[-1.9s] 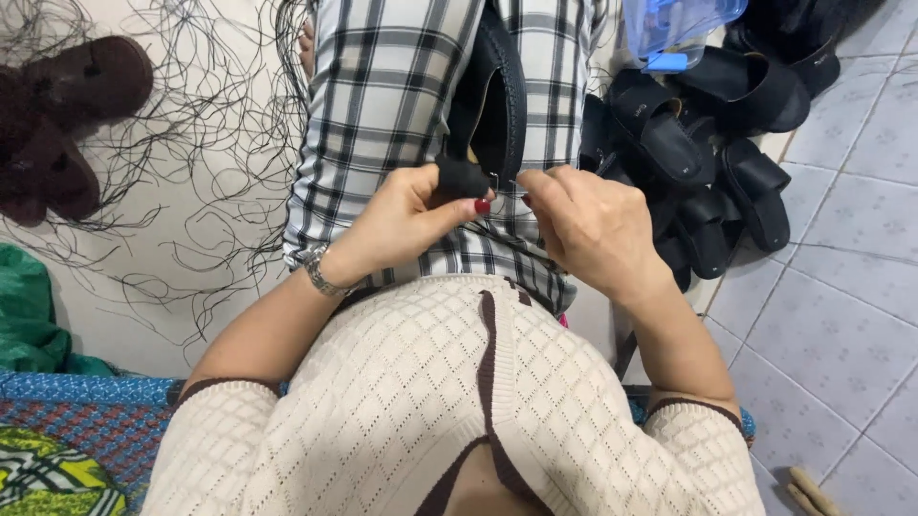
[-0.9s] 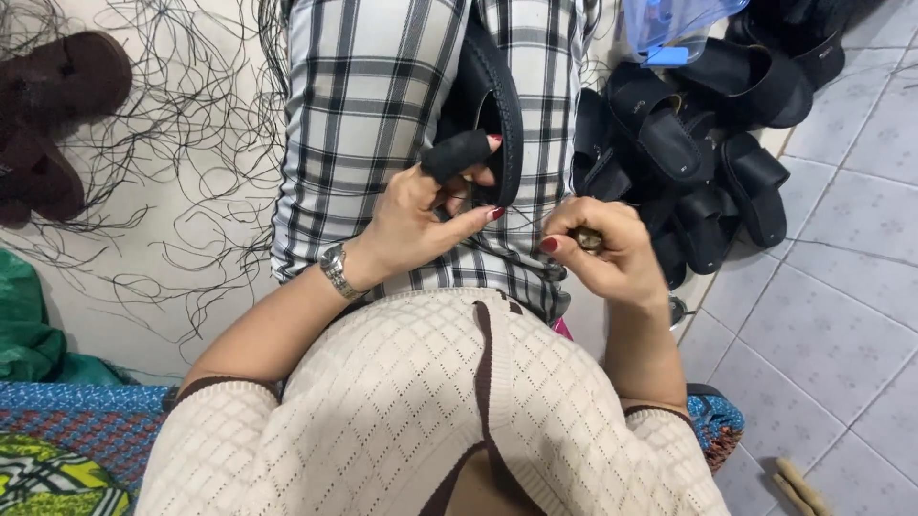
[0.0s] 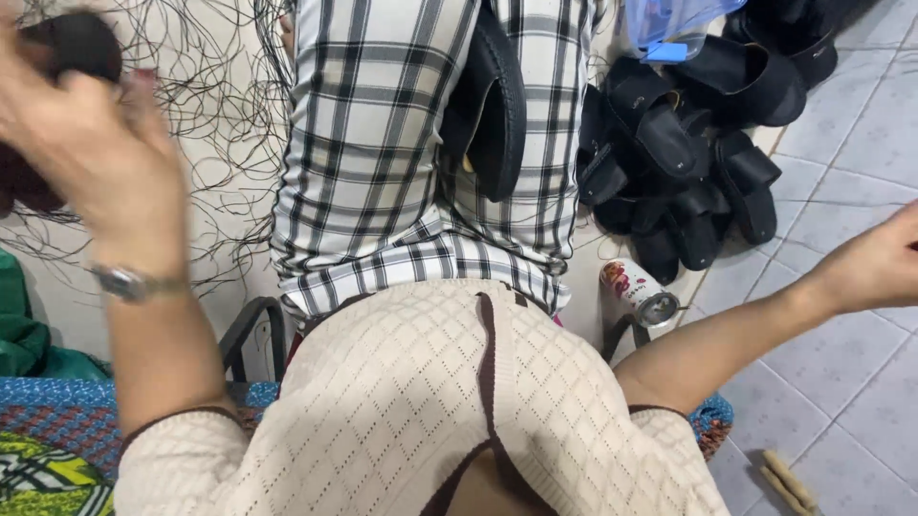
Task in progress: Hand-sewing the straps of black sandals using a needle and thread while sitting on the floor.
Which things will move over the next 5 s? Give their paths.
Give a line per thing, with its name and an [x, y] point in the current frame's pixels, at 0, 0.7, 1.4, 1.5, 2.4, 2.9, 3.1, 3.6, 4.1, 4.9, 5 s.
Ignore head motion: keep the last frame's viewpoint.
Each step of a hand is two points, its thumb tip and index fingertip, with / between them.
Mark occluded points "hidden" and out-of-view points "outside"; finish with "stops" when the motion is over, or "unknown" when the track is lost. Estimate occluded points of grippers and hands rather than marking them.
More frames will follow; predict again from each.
black slide sandal: [491, 107] [489, 106] [482, 111] [482, 111] [486, 104] [490, 109] [495, 120] [491, 126] [494, 125] [481, 92] [491, 88]
wooden-handled sewing awl: [564, 229] [557, 210] [565, 207] [562, 205] [528, 195] [519, 205] [564, 220] [579, 251] [537, 258] [513, 176] [526, 169]
black sewing thread: [574, 205] [498, 189] [374, 169] [428, 186] [463, 194] [483, 198] [495, 208] [518, 236] [483, 239] hidden hidden
left hand: [170, 92]/[122, 89] [486, 164]/[449, 192] [252, 88]/[190, 68] [392, 158]/[309, 76] [485, 199]/[469, 170] [473, 211]/[473, 188] [478, 230]/[483, 202] [495, 217]/[497, 181] [467, 248]/[464, 237] [493, 209]/[459, 214] [485, 207]/[456, 210]

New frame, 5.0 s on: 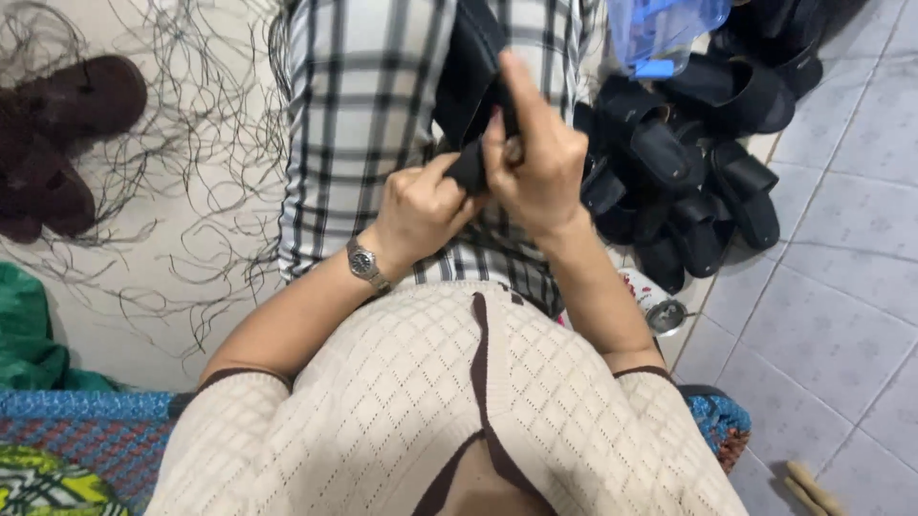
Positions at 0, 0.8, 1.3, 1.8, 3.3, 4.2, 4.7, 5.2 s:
black slide sandal: [473, 75] [470, 79] [475, 90] [477, 88] [476, 108] [488, 87] [498, 78] [498, 78]
wooden-handled sewing awl: [511, 151] [539, 188] [547, 188] [548, 196] [567, 258] [552, 233] [510, 235] [525, 222]
black sewing thread: hidden [486, 170] [360, 160] hidden [513, 220] [483, 214] [439, 202] [460, 198]
left hand: [478, 195]/[449, 199] [468, 149]/[429, 172] [195, 86]/[159, 85] [507, 165]/[487, 128] [470, 212]/[473, 170] [457, 201]/[453, 164] [408, 188]/[404, 188] [130, 76]/[98, 72]
right hand: [496, 127]/[510, 64] [496, 180]/[495, 188] [547, 206]/[511, 167] [549, 209]/[510, 164] [557, 263]/[543, 234] [520, 238]/[516, 247] [500, 233]/[479, 221] [763, 161]/[739, 181]

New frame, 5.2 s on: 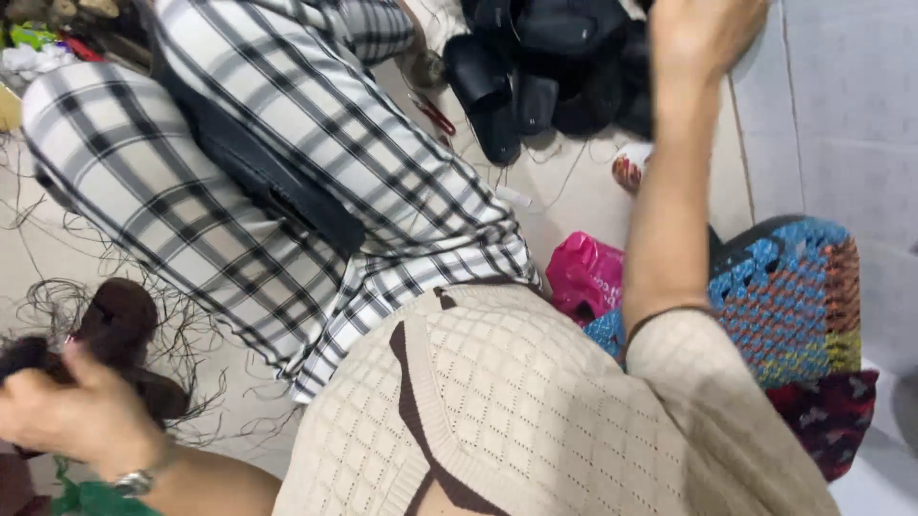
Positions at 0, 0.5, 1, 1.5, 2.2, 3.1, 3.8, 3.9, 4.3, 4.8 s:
black slide sandal: [258, 161] [223, 143] [254, 166] [273, 169] [273, 168] [281, 161] [285, 153] [254, 174] [267, 187] [284, 186]
wooden-handled sewing awl: [403, 244] [404, 226] [404, 206] [422, 212] [398, 212] [407, 208] [336, 215] [345, 226] [368, 237] [464, 248]
black sewing thread: [335, 264] [346, 251] [357, 236] [360, 226] hidden hidden hidden hidden [342, 258] [388, 247]
left hand: [69, 338]/[43, 355] [354, 231]/[321, 235] [340, 270]/[341, 271] [329, 223]/[300, 261] [129, 293]/[114, 311] [353, 202]/[310, 160] [349, 209]/[306, 173] [341, 245]/[300, 225] [344, 279]/[337, 253] [355, 262]/[332, 231]
right hand: [565, 30]/[561, 65] [293, 168]/[228, 135] [364, 232]/[361, 210] [376, 216]/[385, 227] [420, 230]/[356, 223] [416, 211]/[351, 208] [366, 219]/[328, 218] [374, 234]/[339, 226] [384, 236]/[362, 233] [441, 257]/[412, 237]

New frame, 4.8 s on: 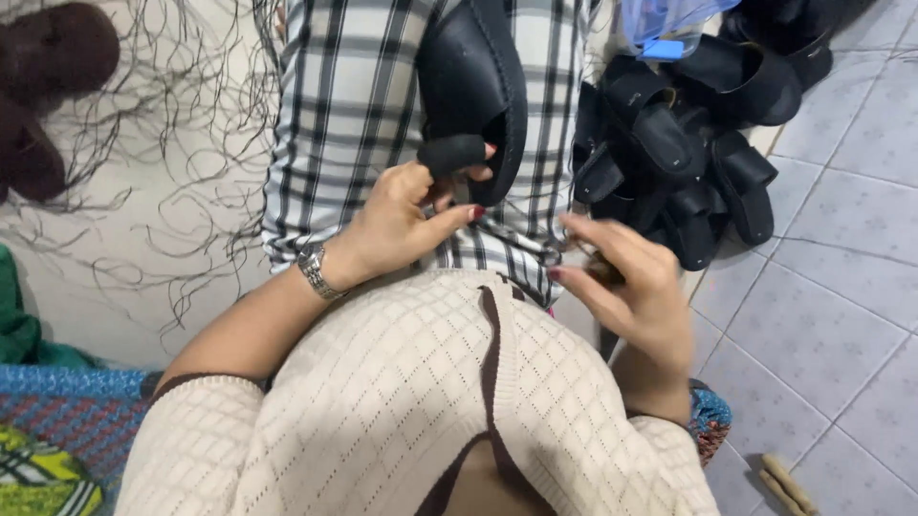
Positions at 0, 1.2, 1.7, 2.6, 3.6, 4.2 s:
black slide sandal: [473, 93] [470, 94] [485, 59] [479, 72] [481, 77] [479, 81]
wooden-handled sewing awl: [595, 264] [790, 236] [525, 162] [557, 184] [553, 194] [549, 202]
black sewing thread: [524, 215] [635, 189] [579, 186] [493, 181] [349, 143] hidden
left hand: [475, 203]/[488, 165] [259, 87]/[239, 109] [477, 178]/[463, 164] [456, 168]/[428, 186] [186, 38]/[157, 58] [507, 175]/[501, 110]
right hand: [564, 256]/[555, 223] [763, 187]/[754, 188] [518, 108]/[525, 57] [508, 173]/[512, 142] [547, 212]/[520, 169] [542, 214]/[509, 171]

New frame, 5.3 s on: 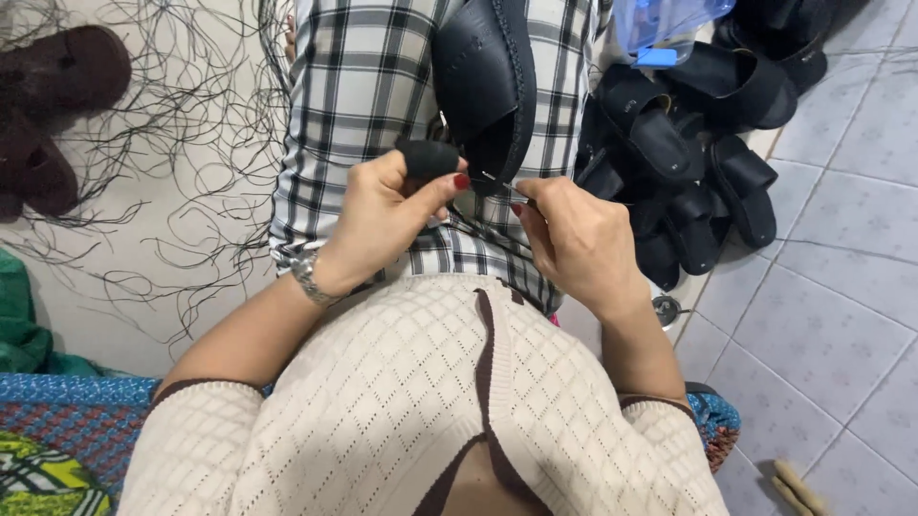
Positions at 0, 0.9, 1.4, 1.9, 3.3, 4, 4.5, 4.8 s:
wooden-handled sewing awl: [516, 192] [519, 193] [573, 207] [578, 229] [751, 187] [631, 193] [583, 213] [543, 201]
black sewing thread: [476, 175] [489, 191] [504, 189] [517, 214] [615, 173] [531, 192] [507, 184] [492, 179]
left hand: [462, 182]/[465, 163] [456, 218]/[471, 202] [468, 213]/[485, 178] [492, 196]/[494, 156] [323, 120]/[295, 145] [457, 242]/[422, 240] [470, 188]/[447, 194] [483, 161]/[435, 178]
right hand: [523, 201]/[518, 181] [526, 200]/[517, 182] [571, 232]/[540, 202] [530, 240]/[537, 237] [723, 171]/[745, 132] [596, 154]/[599, 137] [551, 184]/[555, 160] [497, 190]/[499, 200]

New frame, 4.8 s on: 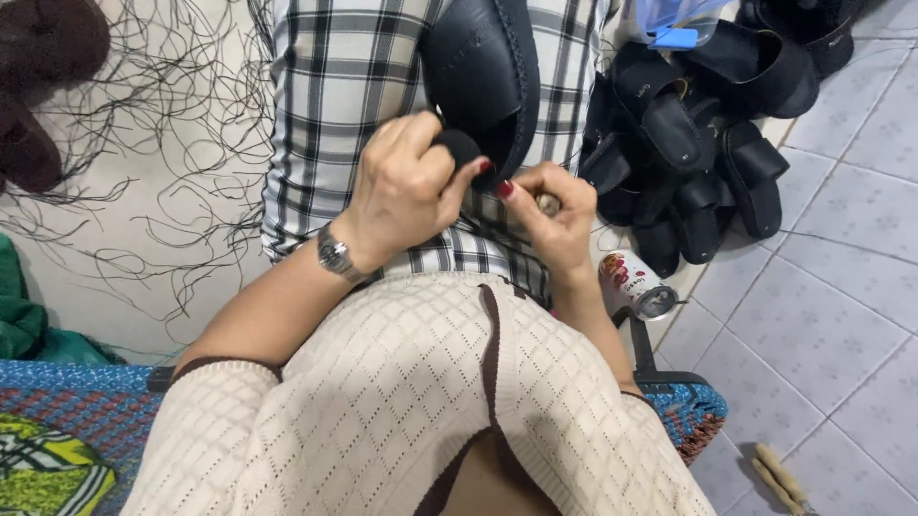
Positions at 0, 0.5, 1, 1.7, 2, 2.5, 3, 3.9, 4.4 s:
black slide sandal: [482, 79] [474, 94] [485, 89] [475, 78] [478, 92] [491, 96] [478, 96] stops
wooden-handled sewing awl: [546, 204] [556, 205] [567, 206] [521, 179] [519, 197] [579, 226] [578, 244] [743, 218] [535, 220]
black sewing thread: [495, 181] [496, 236] [441, 216] [364, 188] [330, 175] [499, 200] [513, 221] [600, 178] [487, 204]
left hand: [486, 163]/[437, 179] [358, 145]/[341, 120] [479, 208]/[505, 105] [507, 155]/[488, 104] [456, 230]/[452, 212] [476, 216]/[483, 192] [481, 203]/[484, 179] [367, 147]/[350, 117] [477, 174]/[431, 192]
right hand: [500, 192]/[502, 201] [542, 288]/[508, 273] [554, 222]/[518, 179] [519, 193]/[501, 159] [523, 209]/[517, 190] [585, 238]/[544, 209] [533, 253]/[537, 253] [707, 180]/[729, 150] [499, 207]/[499, 219]

